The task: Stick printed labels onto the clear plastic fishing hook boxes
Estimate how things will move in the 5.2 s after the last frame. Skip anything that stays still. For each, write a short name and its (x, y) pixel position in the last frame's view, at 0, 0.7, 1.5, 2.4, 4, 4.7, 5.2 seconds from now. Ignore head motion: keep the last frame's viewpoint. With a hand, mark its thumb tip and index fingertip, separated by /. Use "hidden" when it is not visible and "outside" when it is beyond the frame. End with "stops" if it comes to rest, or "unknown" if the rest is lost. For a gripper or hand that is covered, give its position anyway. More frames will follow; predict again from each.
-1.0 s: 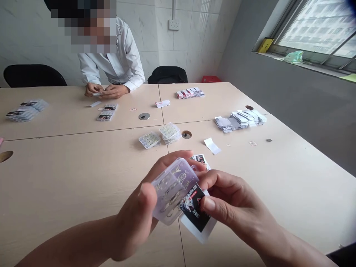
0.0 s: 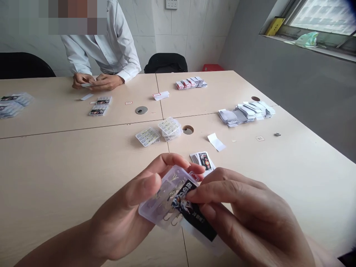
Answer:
clear plastic fishing hook box: (170, 199) (160, 207) (174, 201) (176, 199) (172, 211) (163, 200) (159, 200)
black printed label: (195, 211) (189, 214) hidden hidden hidden (187, 210) (184, 202)
left hand: (160, 172)/(190, 166) (160, 170)/(187, 171) (163, 190)/(197, 177) (166, 186)/(199, 179) (165, 190)/(198, 171) (161, 157)/(180, 164) (160, 157)/(182, 169)
right hand: (205, 213)/(188, 204) (193, 218)/(177, 203) (308, 173)/(285, 172) (291, 173)/(270, 164) unknown

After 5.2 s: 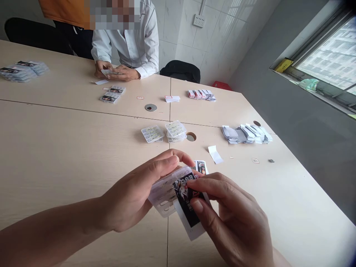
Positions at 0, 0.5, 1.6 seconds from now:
black printed label: (189, 200) (193, 211) (195, 209)
left hand: (178, 153)/(193, 169) (179, 170)/(188, 159) (178, 167)/(190, 155)
right hand: (192, 207)/(188, 187) (197, 225)/(191, 201) (195, 217)/(189, 198)

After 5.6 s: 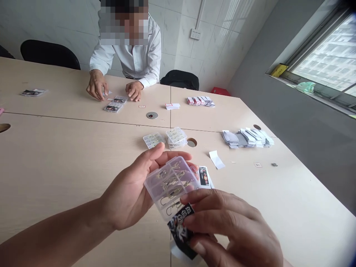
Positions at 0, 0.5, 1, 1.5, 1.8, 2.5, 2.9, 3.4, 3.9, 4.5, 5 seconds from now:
black printed label: (185, 232) (193, 228) (202, 211) (197, 211) (196, 209) (194, 208) stops
left hand: (165, 142)/(189, 157) (176, 171)/(191, 160) (174, 169)/(198, 167) (194, 197)/(207, 180) (195, 199)/(208, 183) (193, 195)/(208, 183) (194, 196)/(210, 184) (193, 196)/(210, 183) (192, 197)/(209, 184) stops
right hand: (193, 247)/(183, 227) (200, 234)/(194, 219) (206, 217)/(201, 200) (200, 222)/(193, 202) (202, 221)/(193, 201) (200, 225)/(194, 197) (200, 224)/(191, 200) (201, 221)/(192, 199) (200, 220)/(191, 197) (200, 225)/(194, 197) (199, 221)/(193, 196)

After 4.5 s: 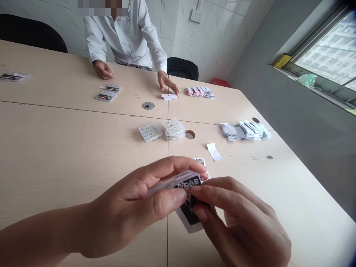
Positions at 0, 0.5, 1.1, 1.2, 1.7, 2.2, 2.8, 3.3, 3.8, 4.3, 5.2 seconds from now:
right hand: (197, 217)/(192, 190) (196, 214)/(190, 189) (196, 215)/(191, 190) (196, 216)/(191, 189) (195, 219)/(190, 191) (195, 216)/(190, 189) (195, 217)/(190, 190) (194, 213)/(188, 191) (193, 215)/(188, 190) (194, 213)/(188, 192) (194, 214)/(193, 181)

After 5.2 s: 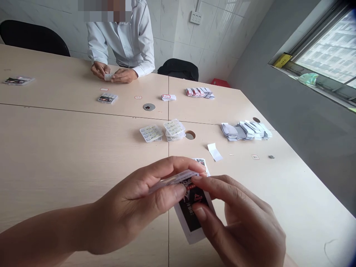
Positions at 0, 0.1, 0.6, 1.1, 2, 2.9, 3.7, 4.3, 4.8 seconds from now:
clear plastic fishing hook box: (173, 182) (173, 182) (171, 195) (173, 195) (176, 198) (176, 194) (175, 189) (173, 188) (171, 189)
black printed label: (193, 203) (193, 203) (197, 205) (199, 198) (192, 206) (186, 206) (177, 187) (175, 188) (173, 190)
left hand: (185, 184)/(208, 174) (186, 187)/(207, 173) (177, 188)/(198, 170) (174, 196)/(193, 163) (192, 192)/(196, 183) (184, 186)/(190, 183) (188, 181)/(189, 185) (193, 194)/(193, 185) (191, 192)/(196, 187)
right hand: (194, 213)/(193, 181) (196, 216)/(196, 179) (217, 221)/(212, 183) unknown

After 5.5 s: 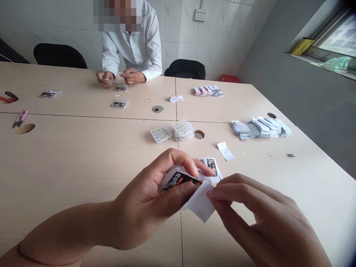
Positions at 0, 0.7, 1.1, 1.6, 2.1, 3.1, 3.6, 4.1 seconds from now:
clear plastic fishing hook box: (180, 185) (173, 182) (171, 181) (169, 181) (168, 183) (165, 184) (158, 184) (172, 186)
black printed label: (181, 184) (174, 180) (173, 179) (173, 176) (172, 176) (169, 170) (165, 167) (179, 172)
white label backing paper: (201, 201) (199, 195) (199, 194) (203, 189) (203, 189) (210, 188) (218, 175) (232, 264)
left hand: (196, 184)/(202, 183) (186, 176)/(191, 179) (184, 175)/(186, 177) (179, 172)/(182, 173) (176, 169)/(179, 171) (170, 166)/(168, 165) (158, 152)/(163, 149) (164, 153)/(189, 149)
right hand: (217, 203)/(211, 200) (219, 195)/(213, 201) (220, 194)/(213, 201) (227, 191)/(222, 201) (227, 188)/(221, 200) (231, 187)/(225, 196) (235, 171)/(227, 164) (226, 198)/(205, 188)

